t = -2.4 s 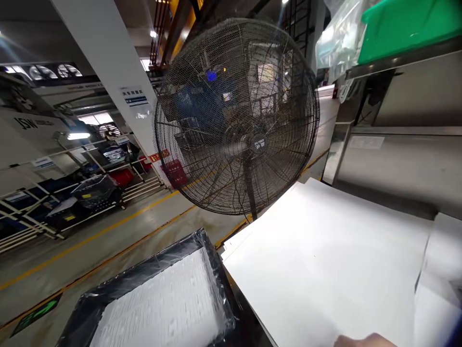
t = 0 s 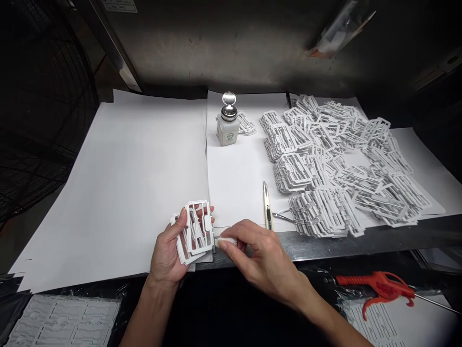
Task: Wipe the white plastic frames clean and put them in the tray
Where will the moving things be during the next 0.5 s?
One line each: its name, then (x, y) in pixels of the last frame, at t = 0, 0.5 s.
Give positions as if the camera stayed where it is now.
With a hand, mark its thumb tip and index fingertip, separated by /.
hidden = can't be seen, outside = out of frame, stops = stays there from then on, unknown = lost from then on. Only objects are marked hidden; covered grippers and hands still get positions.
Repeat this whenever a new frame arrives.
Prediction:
small white wiping pad: (227, 242) (211, 251)
right hand: (226, 245)/(220, 243) (212, 252)/(203, 252)

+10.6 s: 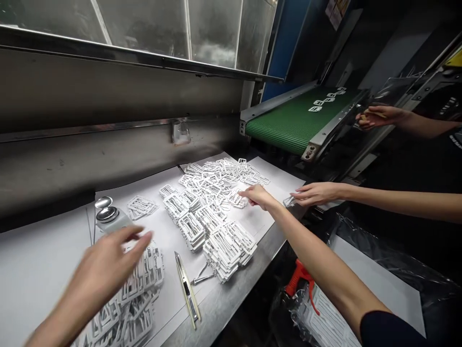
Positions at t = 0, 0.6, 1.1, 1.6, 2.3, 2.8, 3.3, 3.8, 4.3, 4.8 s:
small white wiping pad: (242, 193) (245, 182) (247, 174) (234, 185) (231, 184) (232, 182) (228, 157) (56, 271) (71, 251) (102, 214)
loose bunch of white plastic frames: hidden (226, 188) (224, 174) (221, 180) (222, 184) (223, 182) (211, 157) outside (1, 314) (41, 282)
left hand: (151, 233)/(144, 229) (216, 190)/(209, 189) (203, 169)/(198, 172) (213, 174)/(210, 176) (218, 173)/(216, 176) (223, 168)/(224, 172) (212, 150)/(211, 149) outside/(18, 259) outside/(13, 295) (42, 269)/(52, 261)
right hand: (239, 193)/(241, 195) (233, 194)/(234, 196) (242, 170)/(242, 172) (232, 179)/(233, 182) (227, 178)/(228, 181) (225, 176)/(228, 178) (216, 152)/(226, 152) (12, 282)/(55, 263) (54, 251)/(72, 254) (104, 213)/(111, 215)

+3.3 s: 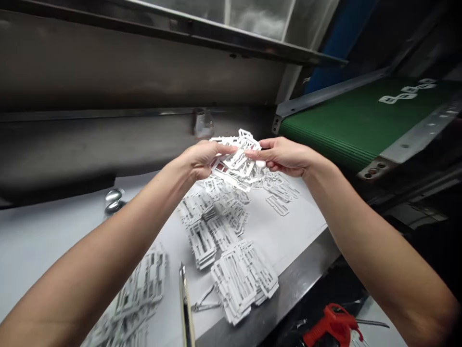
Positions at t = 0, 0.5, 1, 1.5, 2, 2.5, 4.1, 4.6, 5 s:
small white wiping pad: (259, 163) (38, 281) (71, 247) (109, 208) (116, 208) (115, 207) outside outside outside
loose bunch of white plastic frames: (237, 160) outside (7, 295) (46, 268) (52, 261) (77, 252) (57, 268) stops
left hand: (239, 152)/(238, 149) outside/(11, 254) (6, 286)/(23, 275) (47, 257)/(62, 246) (58, 248)/(66, 239) (67, 245)/(53, 234) unknown
right hand: (244, 155)/(257, 155) outside/(39, 271) (54, 245)/(72, 250) (111, 207)/(118, 210) (120, 205)/(122, 210) (125, 205)/(120, 210) outside unknown

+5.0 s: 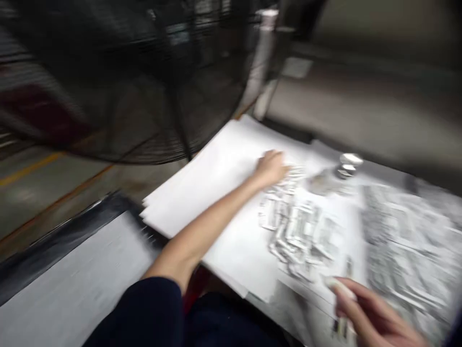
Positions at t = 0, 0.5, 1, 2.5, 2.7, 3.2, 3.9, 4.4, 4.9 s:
small white wiping pad: (364, 295) (340, 290) (337, 289) (316, 311) (322, 327) (312, 343) (307, 300) (350, 304) (320, 294)
single white plastic frame: hidden hidden (269, 260) (289, 301) (286, 296) (282, 289) (286, 297) (295, 303) (295, 311)
left hand: (292, 170)/(285, 164) (296, 175)/(286, 167) (282, 258)/(284, 243) (289, 276)/(298, 276) (287, 274)/(296, 274) (283, 268)/(285, 255) (282, 270)/(300, 274) (295, 269)/(307, 281) (295, 275)/(311, 289)

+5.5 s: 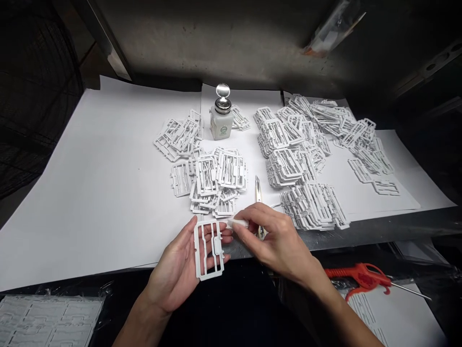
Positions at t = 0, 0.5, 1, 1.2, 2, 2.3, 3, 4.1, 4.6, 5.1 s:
small white wiping pad: (238, 224) (231, 234) (226, 254) (230, 266) (209, 263) (228, 250) (226, 249) (227, 226) (212, 209) (232, 240)
single white plastic frame: (209, 250) (209, 245) (202, 239) (201, 239) (194, 237) (153, 207) (160, 162) (141, 209) (174, 219) (163, 213)
single white plastic frame: (181, 178) (181, 178) (181, 178) (181, 178) (181, 178) (181, 178) (181, 178) (182, 216) (207, 235) (201, 224)
left hand: (201, 220)/(223, 223) (200, 219)/(222, 218) (190, 217)/(213, 214) (191, 217)/(213, 214) (182, 213)/(206, 212) (163, 194)/(174, 188) (180, 171)/(170, 165) (175, 206)/(166, 193) (208, 222)/(191, 200) (196, 212)/(185, 199)
right hand: (238, 226)/(234, 228) (230, 239)/(223, 235) (232, 258)/(222, 256) (230, 267)/(223, 271) (210, 268)/(206, 271) (228, 250)/(226, 257) (228, 248)/(225, 255) (228, 225)/(226, 227) (211, 211)/(208, 211) (227, 244)/(222, 245)

